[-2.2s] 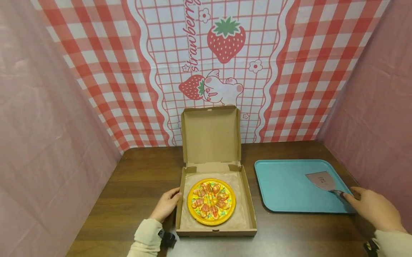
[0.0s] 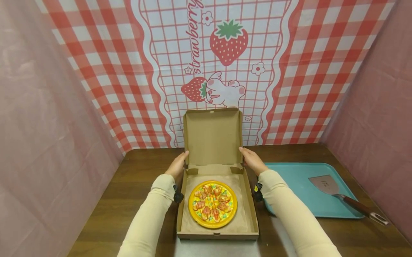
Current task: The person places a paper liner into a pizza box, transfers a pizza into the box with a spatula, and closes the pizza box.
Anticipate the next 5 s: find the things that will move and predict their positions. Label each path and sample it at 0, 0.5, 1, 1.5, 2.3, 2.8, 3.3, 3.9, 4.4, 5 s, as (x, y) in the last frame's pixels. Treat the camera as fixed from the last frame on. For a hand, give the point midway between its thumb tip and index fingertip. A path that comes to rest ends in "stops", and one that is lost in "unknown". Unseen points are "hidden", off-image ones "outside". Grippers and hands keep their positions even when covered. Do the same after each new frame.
cardboard pizza box: (214, 173) (214, 173) (214, 173) (214, 175) (215, 181) (215, 187) (215, 193) (216, 196) stops
left hand: (190, 152) (192, 151) (190, 152) (187, 153) (183, 157) (183, 163) (185, 167) (186, 171) (181, 176) (185, 183)
right hand: (245, 147) (244, 147) (248, 145) (250, 145) (250, 152) (250, 156) (252, 162) (255, 170) (258, 174) (254, 181)

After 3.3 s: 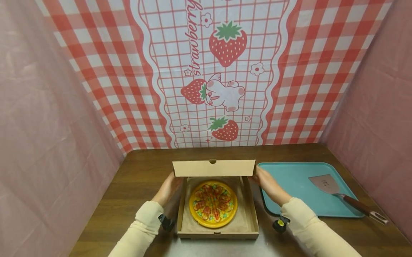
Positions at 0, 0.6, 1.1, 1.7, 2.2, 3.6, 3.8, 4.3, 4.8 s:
left hand: (185, 167) (186, 171) (181, 177) (185, 183) (188, 186) (192, 202) stops
right hand: (252, 162) (255, 170) (258, 174) (254, 181) (253, 184) (253, 201) (253, 203) stops

